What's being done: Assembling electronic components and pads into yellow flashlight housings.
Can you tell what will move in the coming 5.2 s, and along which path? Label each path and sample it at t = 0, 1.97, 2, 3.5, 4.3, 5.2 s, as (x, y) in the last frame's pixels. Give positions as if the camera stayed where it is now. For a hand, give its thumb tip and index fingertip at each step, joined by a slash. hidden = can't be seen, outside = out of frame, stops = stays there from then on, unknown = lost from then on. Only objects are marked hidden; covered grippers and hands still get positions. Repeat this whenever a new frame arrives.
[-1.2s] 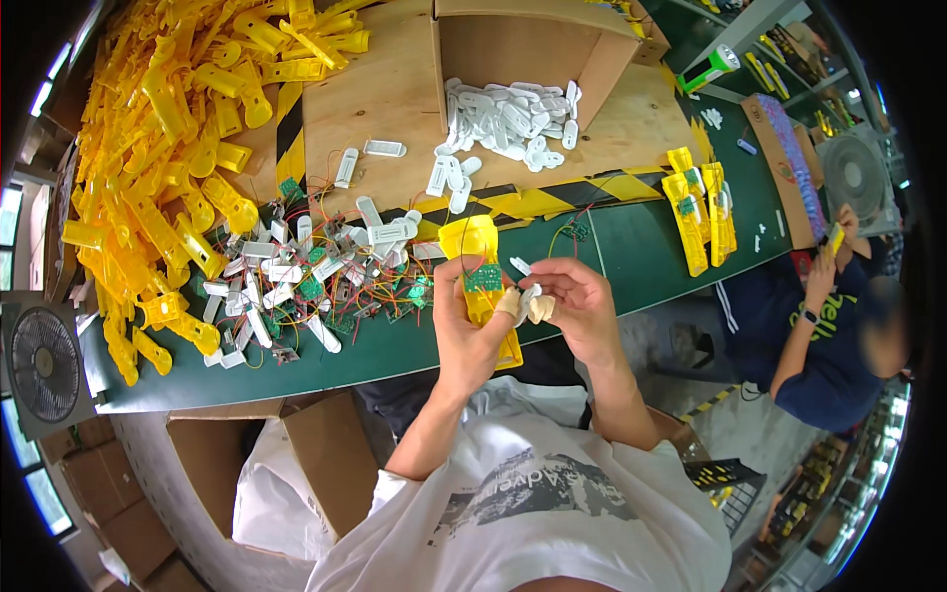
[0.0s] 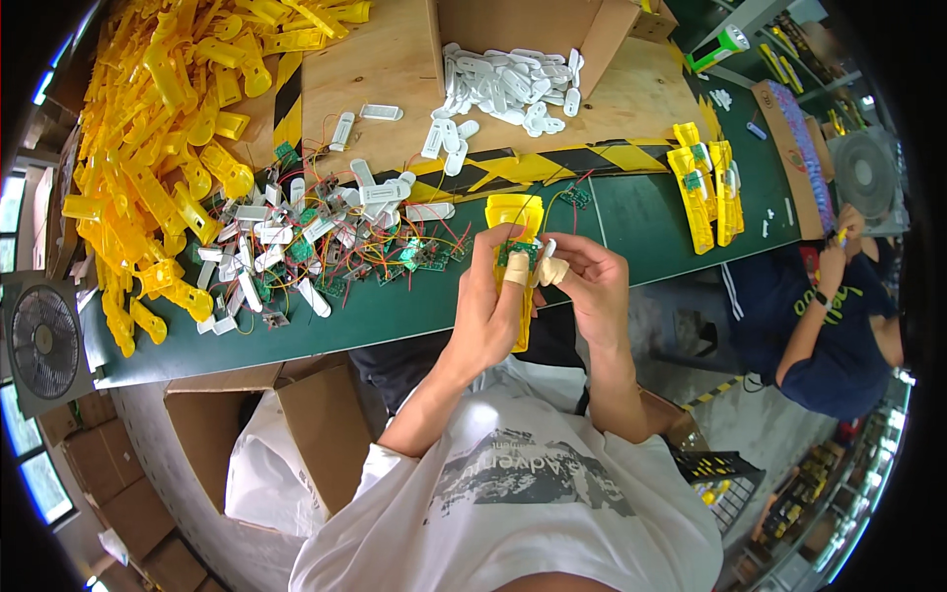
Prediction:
yellow flashlight housing with green circuit board: (513, 266) (542, 236) (554, 231) (665, 170) stops
yellow flashlight housing: hidden hidden hidden (232, 212) (423, 268) (506, 249)
green circuit board wired to a white LED panel: (573, 197) (573, 197) (573, 197) (573, 197) (571, 236) (562, 282)
left hand: (520, 260)/(516, 235) (533, 240)/(491, 185) (546, 245)/(506, 189) (217, 262)/(228, 235) (451, 284)/(390, 256) (518, 304)/(554, 262)
right hand: (545, 266)/(544, 236) (553, 262)/(563, 205) (559, 259)/(565, 203) (551, 273)/(567, 245) (571, 259)/(572, 228) (572, 282)/(564, 266)

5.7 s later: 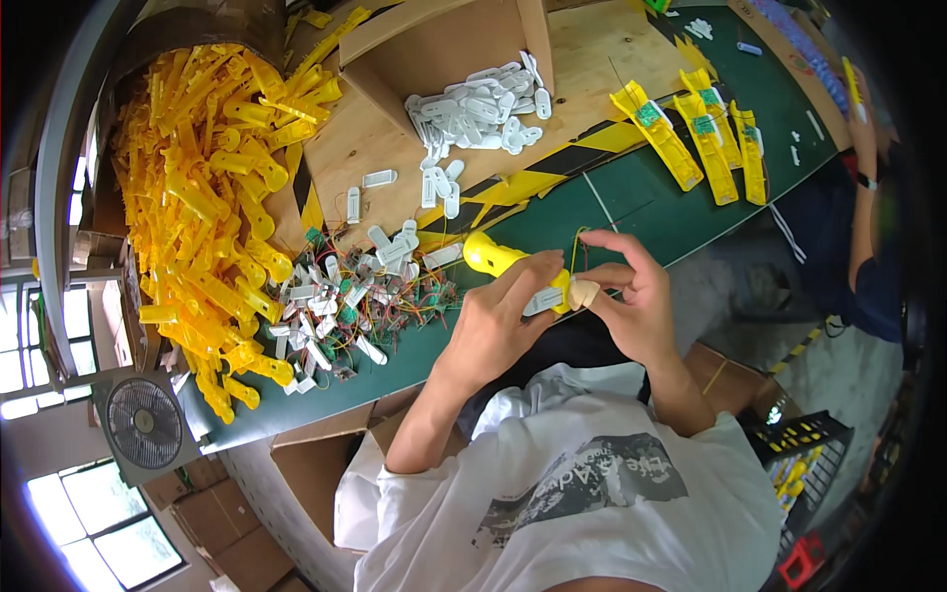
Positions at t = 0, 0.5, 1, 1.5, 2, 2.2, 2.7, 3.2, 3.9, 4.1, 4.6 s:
yellow flashlight housing: (515, 269) (515, 251) (511, 265) (464, 281) (472, 273) (490, 278) (498, 280) (511, 276) (520, 278) (522, 279) (522, 287)
green circuit board wired to a white LED panel: (556, 295) (541, 278) (526, 284) (519, 299) (536, 272) (526, 268) (509, 270) (519, 263) (542, 263) (534, 263) (535, 269)
left hand: (551, 313)/(557, 262) (549, 309)/(535, 284) (514, 293)/(520, 290) (478, 308)/(489, 280) (481, 307)/(489, 281) (487, 303)/(491, 299) (489, 310)/(492, 313) (496, 309)/(499, 307) (484, 299)/(513, 275) (484, 301)/(513, 272) (488, 313)/(514, 284)
right hand: (580, 290)/(583, 242) (564, 289)/(565, 242) (565, 302)/(564, 265) (550, 366)/(543, 353) (555, 287)/(548, 266) (540, 275)/(536, 257) (518, 279)/(517, 264) (529, 271)/(530, 258) (551, 279)/(554, 266) (543, 272)/(544, 259) (540, 278)/(544, 259)

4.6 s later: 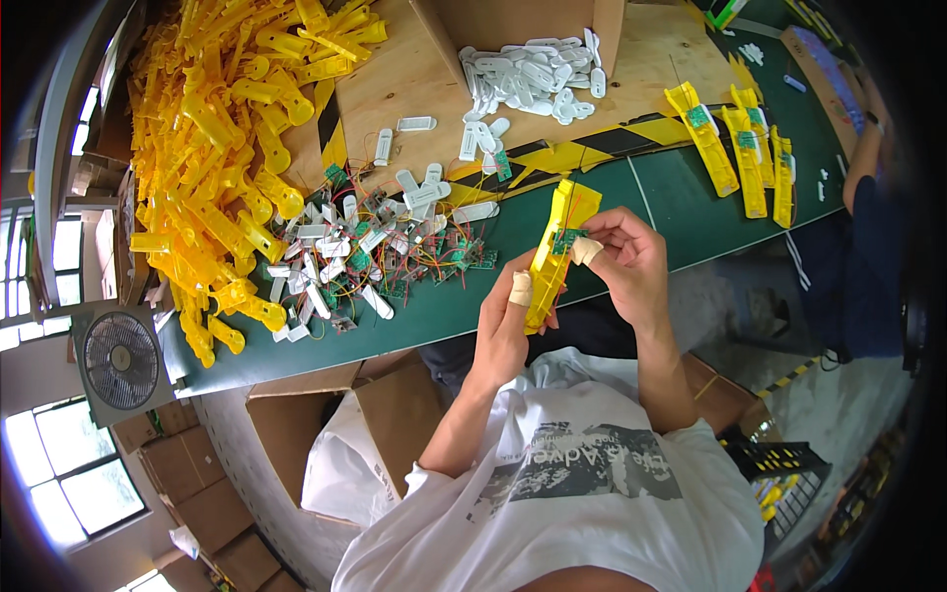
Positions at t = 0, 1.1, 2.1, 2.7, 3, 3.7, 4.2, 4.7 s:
yellow flashlight housing: (556, 255) (487, 269) (521, 264) (525, 262) (523, 264) (531, 260) (547, 260) (546, 259)
green circuit board wired to a white LED panel: (567, 241) (479, 248) (519, 242) (528, 248) (525, 251) (533, 248) (549, 237) (546, 244)
small white plastic switch pad: hidden (586, 105) (558, 242) (543, 245) (539, 249) (550, 246) (567, 235) (570, 242)
left hand: (520, 275)/(546, 251) (455, 254)/(482, 234) (512, 249)/(500, 206) (528, 264)/(520, 236) (528, 262)/(519, 242) (538, 257)/(533, 239) (538, 243)/(543, 227) (549, 245)/(543, 233)
right hand: (578, 249)/(583, 230) (598, 113)/(599, 101) (555, 248)/(553, 252) (548, 270)/(536, 220) (552, 276)/(534, 234) (568, 275)/(552, 232) (571, 266)/(565, 218) (577, 272)/(574, 225)

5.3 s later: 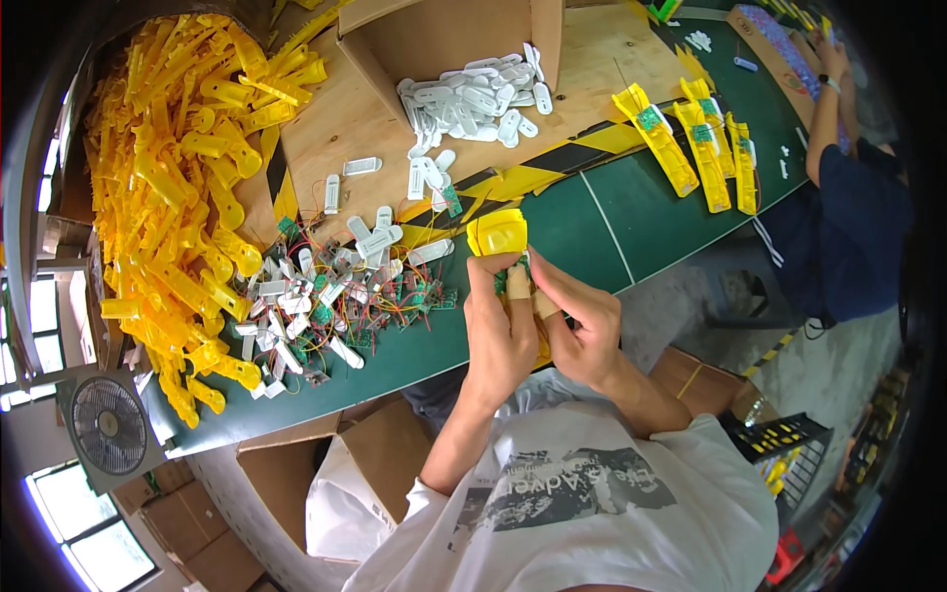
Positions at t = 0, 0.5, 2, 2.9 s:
small white plastic switch pad: (528, 268) (537, 264) (544, 268) (545, 280)
left hand: (517, 274)/(510, 256) (505, 266)/(496, 223) (512, 262)/(511, 232) (522, 270)/(459, 211)
right hand: (551, 297)/(536, 257) (555, 288)/(543, 254) (559, 304)/(549, 242) (554, 324)/(547, 254)

